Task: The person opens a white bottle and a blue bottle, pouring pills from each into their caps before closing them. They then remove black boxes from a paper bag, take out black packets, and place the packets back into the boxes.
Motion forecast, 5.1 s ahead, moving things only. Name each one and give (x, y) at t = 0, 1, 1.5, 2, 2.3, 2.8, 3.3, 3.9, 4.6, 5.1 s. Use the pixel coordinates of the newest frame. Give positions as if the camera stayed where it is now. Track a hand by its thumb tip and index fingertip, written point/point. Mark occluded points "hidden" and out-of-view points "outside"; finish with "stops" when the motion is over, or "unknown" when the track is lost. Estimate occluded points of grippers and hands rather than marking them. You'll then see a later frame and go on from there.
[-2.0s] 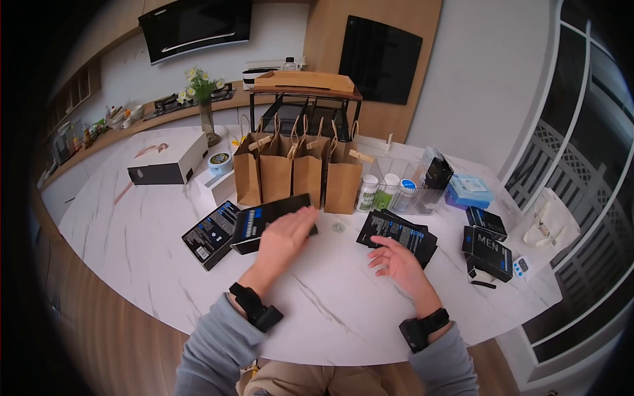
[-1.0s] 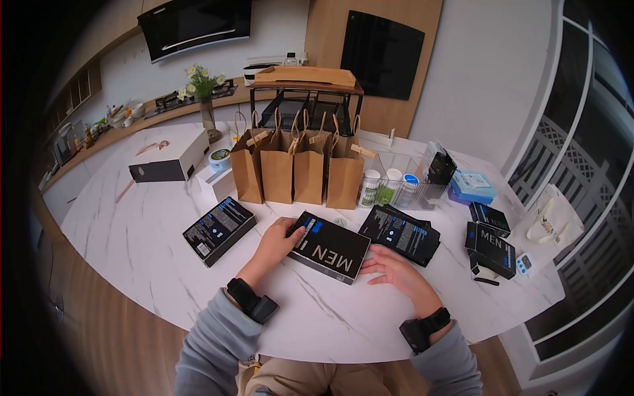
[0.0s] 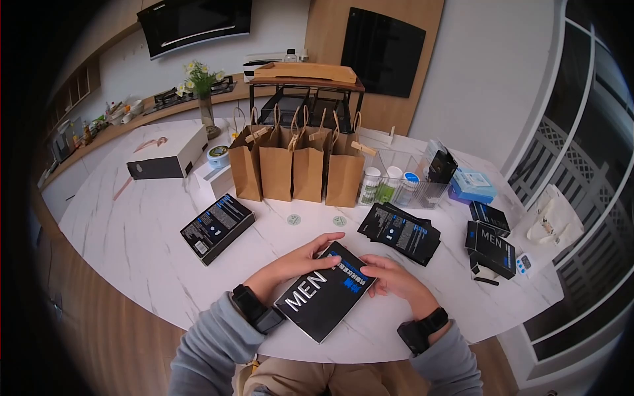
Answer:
black MEN box: (325, 290) (342, 225) (344, 227) (332, 222) (331, 223) (322, 220) (280, 184) (301, 223) (316, 221) (342, 230)
stack of black packets: hidden hidden hidden hidden (372, 249) (376, 255) (405, 204) (403, 212) (393, 279) (393, 279)
left hand: (338, 256)/(343, 237) (309, 220)/(309, 211) (307, 217)/(309, 209) (289, 205)/(299, 209) (285, 206)/(293, 202) (271, 203)/(282, 198) (240, 198)/(256, 200) (270, 200)/(293, 201) (275, 202)/(297, 209) (287, 206)/(311, 218)
right hand: (364, 269)/(353, 264) (384, 242)/(369, 237) (383, 252)/(378, 234) (385, 250)/(390, 234) (369, 258)/(369, 244) (368, 260)/(365, 254) (420, 231)/(415, 235) (394, 239)/(378, 241) (390, 244)/(356, 250) (380, 254)/(372, 246)

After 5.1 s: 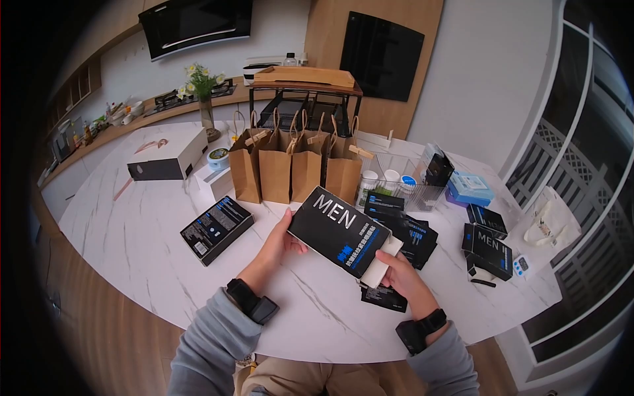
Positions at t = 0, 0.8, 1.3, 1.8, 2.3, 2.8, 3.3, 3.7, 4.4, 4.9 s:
black MEN box: (340, 232) (487, 232) (481, 216) stops
black MEN box: (216, 231) (216, 231) (216, 231) (219, 227) (288, 244) (297, 250) (333, 247) (338, 250) stops
left hand: (286, 208)/(310, 220) (282, 206)/(300, 206) (255, 199)/(250, 183) (254, 230)/(222, 205) (315, 268)/(304, 221) (300, 281)/(303, 227) (325, 276)/(332, 223) (329, 279)/(338, 229) stops
right hand: (377, 255)/(369, 248) (479, 238)/(476, 239) (452, 234)/(445, 226) (424, 233)/(410, 222) (367, 264)/(349, 253) (381, 250)/(365, 238) (374, 252)/(372, 229) (368, 261)/(375, 225) (380, 259)/(386, 219) (373, 255)/(369, 247)

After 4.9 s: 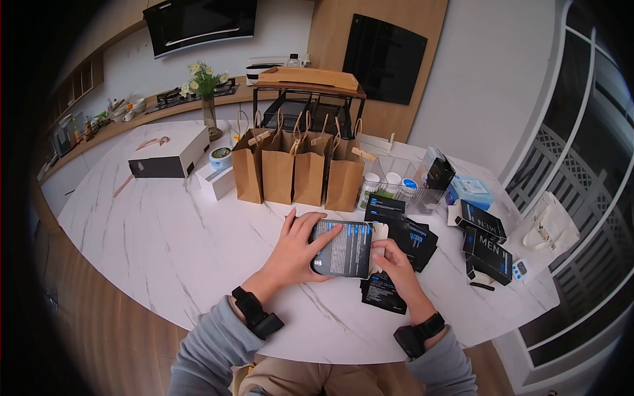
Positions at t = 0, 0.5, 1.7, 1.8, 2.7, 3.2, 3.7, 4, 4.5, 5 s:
black MEN box: (341, 248) (346, 254) (327, 224) (315, 213) (325, 228) (343, 237) (348, 238) (351, 243) (349, 239) (344, 234)
bunch of black packets: hidden hidden (392, 236) (392, 228) (409, 222) (412, 227) stops
left hand: (329, 276)/(340, 227) (332, 280)/(347, 234) (286, 209)/(299, 217) (272, 204)/(287, 211) (281, 209)/(300, 220) (299, 218)/(310, 225) (305, 224)/(313, 225) (311, 230)/(317, 225) (310, 228)/(315, 224) (300, 222)/(310, 221)
right hand: (374, 256)/(370, 249) (371, 262)/(370, 257) (412, 238)/(409, 237) (422, 238)/(419, 236) (444, 238)/(447, 226) (383, 251)/(380, 244) (383, 252)/(386, 238) (381, 251)/(384, 240) (385, 250)/(385, 245) (392, 245)/(389, 245)

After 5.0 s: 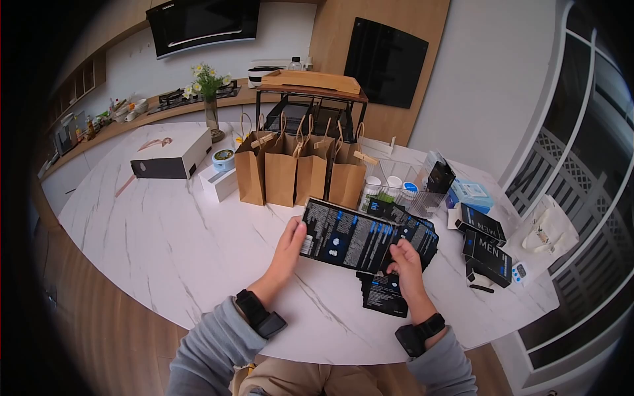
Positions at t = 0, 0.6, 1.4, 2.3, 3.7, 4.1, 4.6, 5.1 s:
black MEN box: (346, 236) (312, 207) (340, 231) (337, 234) (318, 236) (327, 207) (348, 210) (453, 213)
thin bunch of black packets: (398, 247) (410, 228) (411, 226) (411, 226) hidden hidden hidden hidden
black packet with blue print: hidden hidden hidden (390, 259) (404, 228) (404, 228) (410, 233) (410, 233)
left hand: (302, 224)/(312, 223) (274, 213)/(295, 215) (290, 216)/(310, 225) (290, 217)/(303, 219) (280, 215)/(305, 220) (286, 213)/(302, 223) (308, 226)/(317, 220) (322, 234)/(332, 230)
right hand: (393, 247)/(390, 247) (429, 240)/(425, 240) (412, 240)/(412, 233) (402, 243)/(398, 240) (430, 239)/(431, 231) (428, 240)/(423, 234) (387, 255)/(372, 247) (455, 235)/(446, 238)

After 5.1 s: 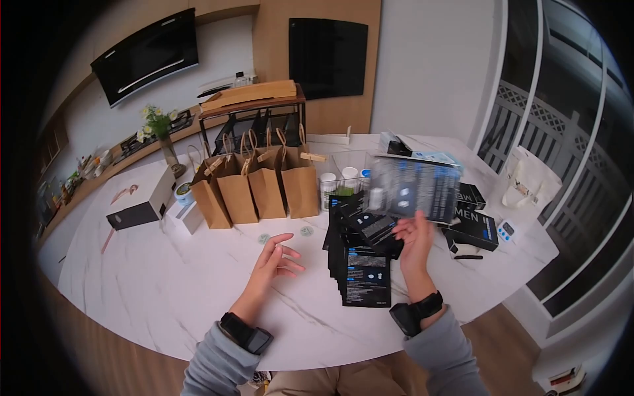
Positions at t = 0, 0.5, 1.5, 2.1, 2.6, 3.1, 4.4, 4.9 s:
black MEN box: (412, 190) (450, 209) (427, 213) (427, 209) (426, 210) (469, 194) (475, 210) (475, 210)
pile of black packets: hidden hidden hidden hidden hidden hidden (381, 232) (357, 240)
stack of black packets: (365, 274) (365, 274) (365, 274) (365, 274) (365, 274) (365, 274) (338, 292) (334, 291)
bunch of black packets: (371, 224) (371, 224) (371, 224) (371, 224) (371, 224) (371, 224) (340, 240) (334, 244)
black packet with blue print: (373, 220) (373, 220) (373, 220) (373, 220) (373, 220) (373, 220) (349, 241) (344, 246)
left hand: (279, 244)/(291, 238) (283, 246)/(294, 241) (292, 253)/(302, 250) stops
right hand: (418, 213)/(411, 218) (439, 215)/(433, 210) (376, 239)/(388, 212) (441, 215)/(455, 202) (436, 216)/(451, 210) (471, 213)/(484, 213) (357, 249)/(369, 226) (366, 239)/(377, 223)

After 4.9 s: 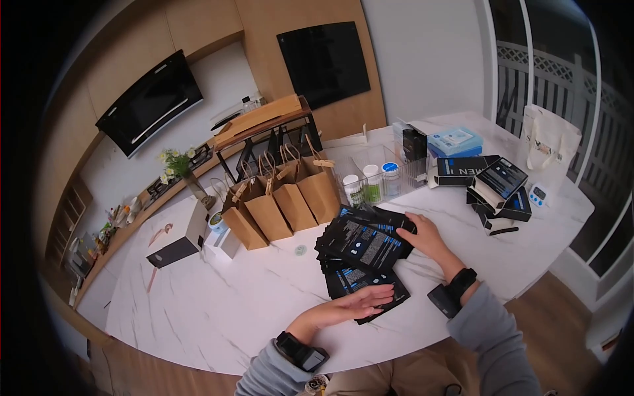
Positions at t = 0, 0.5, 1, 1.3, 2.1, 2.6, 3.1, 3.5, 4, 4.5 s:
pile of black packets: (386, 235) (338, 254) (338, 251) (335, 248) hidden hidden hidden hidden hidden hidden
stack of black packets: (367, 288) (322, 305) (311, 303) stops
bunch of black packets: (363, 244) (302, 273) (252, 290) stops
black packet with blue print: (364, 245) (302, 273) (260, 285) stops
handful of black MEN packets: hidden hidden hidden hidden (345, 236) (334, 250) (319, 236) (328, 248) (324, 245) (357, 258)
single black packet: hidden hidden (366, 246) (366, 246) (368, 252) (369, 250) (371, 238) (388, 224) (390, 218) (390, 218)
left hand: (373, 310)/(391, 288) (371, 287)/(387, 281) (312, 258)/(315, 250) (347, 278)/(346, 259) (337, 282)/(334, 253) (321, 266)/(293, 233) (317, 259)/(313, 253) (326, 259)/(325, 257) (327, 261)/(317, 249) (345, 271)/(326, 241)
right hand: (398, 232)/(406, 214) (364, 266)/(356, 257) (392, 230)/(390, 218) (380, 241)/(380, 224) (368, 246)/(367, 228) (368, 249)/(360, 231) (379, 231)/(370, 222) (395, 223)/(405, 200) (353, 261)/(349, 256) (373, 240)/(376, 220)

